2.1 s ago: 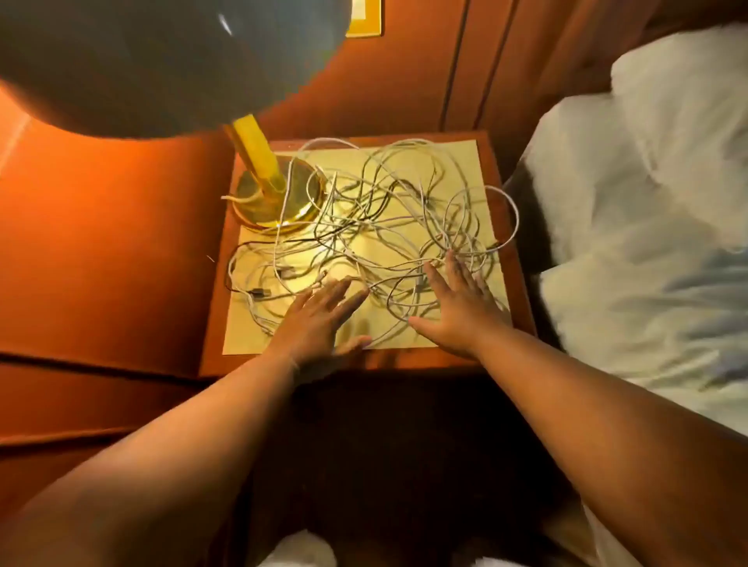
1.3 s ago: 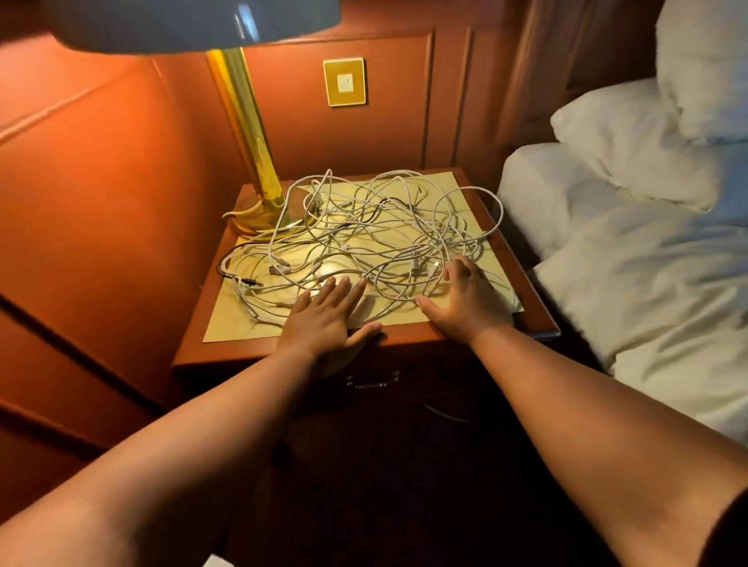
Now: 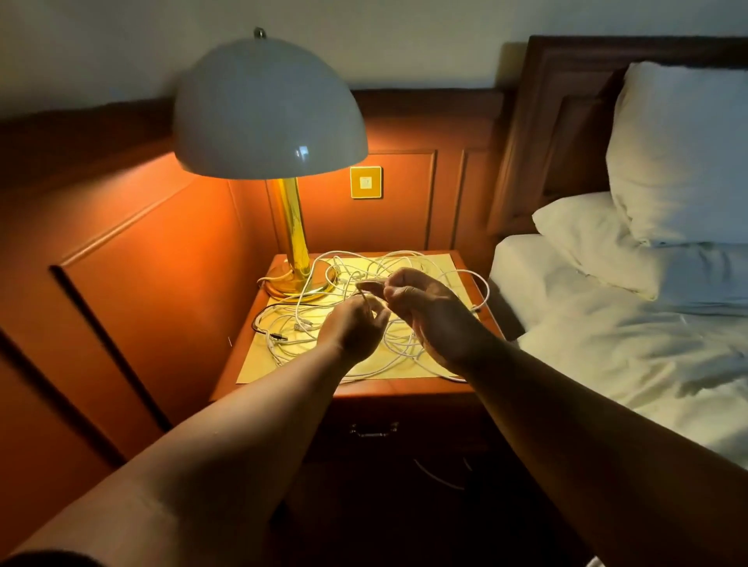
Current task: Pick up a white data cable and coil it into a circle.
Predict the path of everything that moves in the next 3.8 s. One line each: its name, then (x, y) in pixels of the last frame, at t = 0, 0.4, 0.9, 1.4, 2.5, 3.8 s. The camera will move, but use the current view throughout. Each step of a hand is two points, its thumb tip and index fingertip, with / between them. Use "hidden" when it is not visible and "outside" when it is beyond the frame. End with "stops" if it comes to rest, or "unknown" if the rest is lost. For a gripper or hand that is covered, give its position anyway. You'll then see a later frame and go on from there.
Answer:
white data cable: (369, 304) (374, 288) (376, 334) (383, 285) (366, 291) (359, 304)
left hand: (386, 309)/(382, 312) (373, 321)/(369, 328) (387, 345)/(382, 326) (320, 304)/(319, 294) (316, 290)/(316, 285) (291, 267)/(295, 267)
right hand: (384, 292)/(385, 300) (434, 235)/(409, 227) (368, 333)/(391, 327) (443, 270)/(424, 287) (395, 293)/(397, 310) (427, 277)/(424, 291)

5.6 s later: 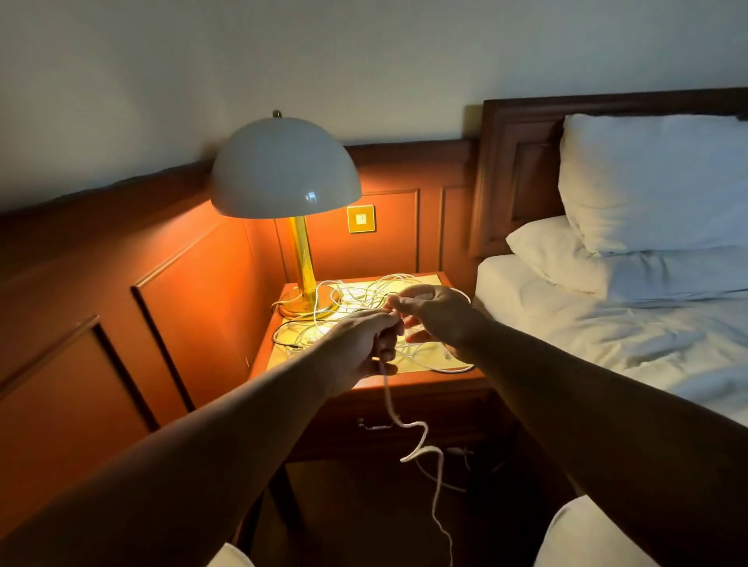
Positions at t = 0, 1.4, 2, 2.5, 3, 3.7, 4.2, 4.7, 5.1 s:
white data cable: (390, 403) (333, 455) (375, 403) (365, 413) (369, 421) (382, 379) (373, 405) (370, 414) (367, 411)
left hand: (400, 317)/(404, 334) (383, 368)/(372, 378) (383, 372)/(393, 382) (377, 402)/(375, 410) (376, 382)/(383, 394) (386, 400)/(393, 415) (376, 384)/(376, 383) (375, 377)/(376, 394) (368, 367)/(364, 381)
right hand: (386, 293)/(382, 300) (387, 354)/(393, 371) (386, 347)/(360, 352) (371, 385)/(370, 397) (369, 379)/(382, 393) (378, 366)/(373, 375) (369, 372)/(377, 394) (374, 382)/(388, 392) (369, 370)/(365, 384)

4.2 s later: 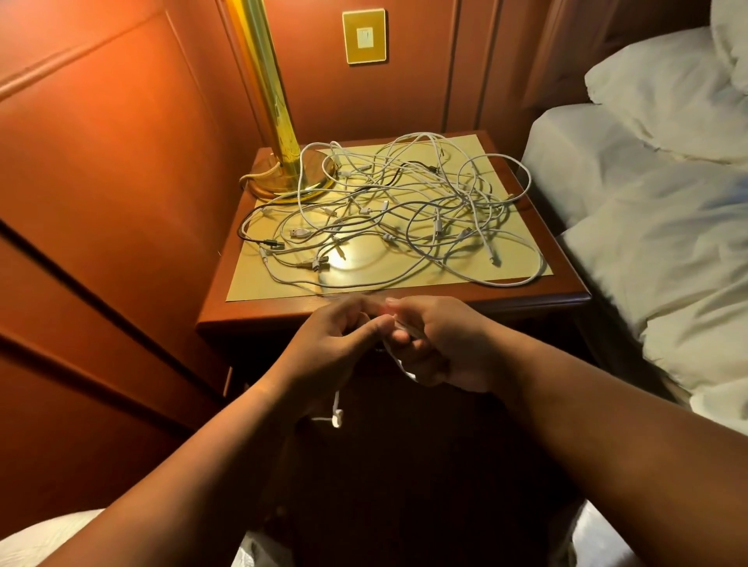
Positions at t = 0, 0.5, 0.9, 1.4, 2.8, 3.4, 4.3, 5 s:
white data cable: (392, 351) (388, 365) (382, 359) (382, 330) (399, 309) (408, 306) (384, 307) (408, 287)
left hand: (397, 320)/(396, 313) (397, 310)/(396, 327) (384, 293)/(376, 310) (369, 296)/(364, 300) (375, 318)/(372, 277) (392, 320)/(398, 330) (379, 304)/(394, 304) (368, 313)/(388, 296)
right hand: (385, 296)/(399, 337) (393, 313)/(419, 335) (384, 293)/(379, 319) (398, 291)/(397, 310) (404, 276)/(400, 297) (435, 267)/(428, 281) (414, 279)/(396, 299) (450, 255)/(424, 271)

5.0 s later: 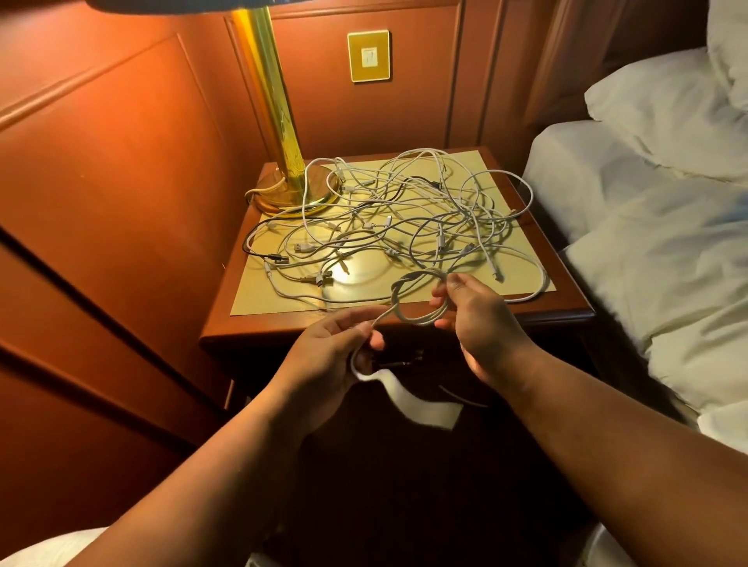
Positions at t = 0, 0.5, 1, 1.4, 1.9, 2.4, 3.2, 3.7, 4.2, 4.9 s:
white data cable: (411, 304) (404, 309) (401, 334) (387, 333) (380, 328) (392, 328) (396, 309) (394, 312) (385, 312) (381, 318)
left hand: (372, 330)/(392, 312) (379, 331)/(403, 321) (371, 332)/(388, 328) (378, 327)/(386, 318) (370, 321)/(372, 295) (378, 341)/(381, 297) (390, 336)/(382, 317) (370, 322)/(386, 320) (372, 320)/(373, 315) (384, 336)/(368, 294)
right hand: (454, 272)/(428, 287) (436, 294)/(406, 313) (413, 312)/(408, 333) (398, 319)/(383, 327) (393, 318)/(384, 319) (405, 316)/(403, 311) (411, 310)/(412, 313) (394, 334)/(395, 332) (400, 319)/(389, 330) (404, 312)/(386, 335)

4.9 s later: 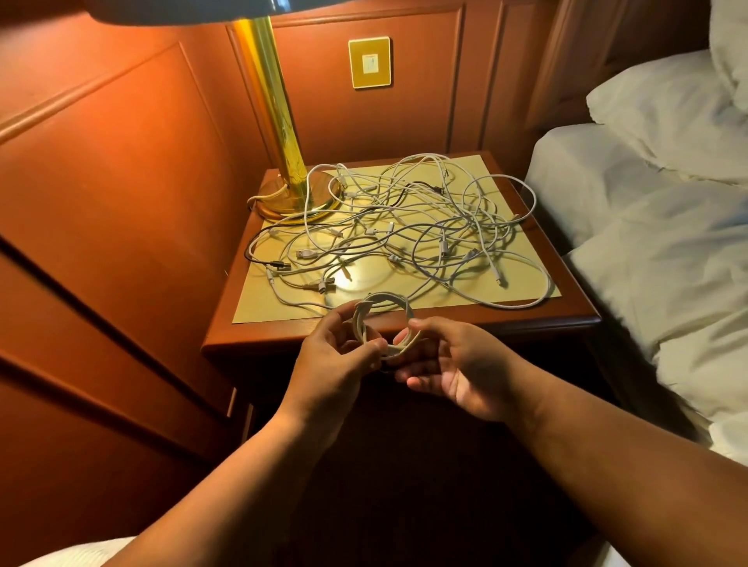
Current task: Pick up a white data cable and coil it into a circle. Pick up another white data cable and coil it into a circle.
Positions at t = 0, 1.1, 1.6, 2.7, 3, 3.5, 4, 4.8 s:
white data cable: (385, 326) (406, 351) (460, 364) (566, 276) (538, 272) (532, 274) hidden hidden
white data cable: (476, 279) (476, 279) (476, 279) (510, 266) (487, 251) (497, 252) (474, 244) (447, 229)
left hand: (388, 345)/(371, 302) (426, 371)/(383, 362) (471, 378)/(425, 362) (513, 278)/(507, 272) (480, 251)/(474, 248) (481, 251)/(486, 254) (453, 274)/(453, 268) (428, 260)/(426, 260)
right hand: (408, 321)/(389, 344) (420, 330)/(409, 333) (470, 319)/(446, 331) (578, 266)/(572, 269) (545, 267)/(546, 259) (534, 240)/(525, 268) (509, 210)/(488, 218) (479, 204)/(464, 208)

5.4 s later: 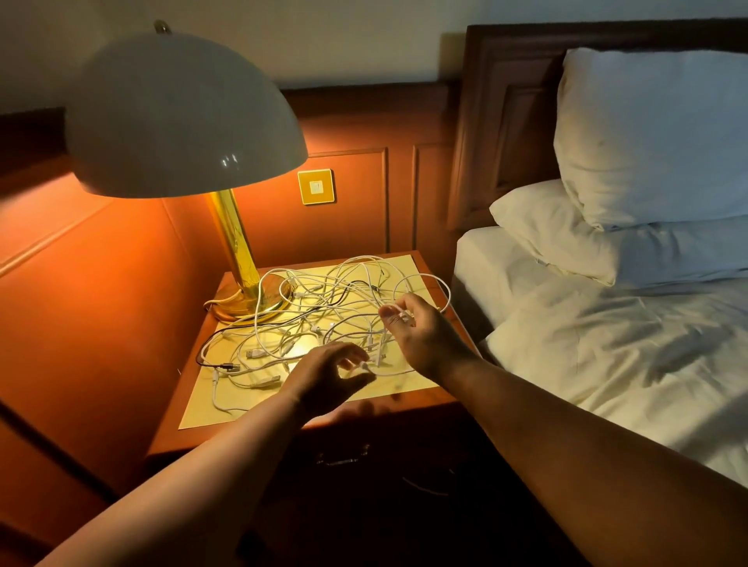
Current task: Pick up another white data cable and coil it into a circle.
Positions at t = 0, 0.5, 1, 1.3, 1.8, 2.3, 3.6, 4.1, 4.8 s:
white data cable: (376, 345) (395, 324) (376, 351) (369, 337) (371, 335) (376, 373) (388, 522) outside outside
left hand: (370, 377)/(370, 362) (387, 340)/(387, 349) (375, 328)/(367, 341) (368, 354)/(362, 352) (360, 344)/(356, 347) (365, 345)/(357, 347) (304, 364)/(281, 392) (351, 414)/(312, 462) (384, 470)/(401, 494)
right hand: (382, 305)/(386, 304) (411, 283)/(389, 291) (378, 345)/(389, 349) (373, 348)/(387, 352) (386, 313)/(372, 329) (381, 373)/(391, 365) (350, 359)/(373, 370) (342, 376)/(293, 452) (366, 313)/(339, 354)

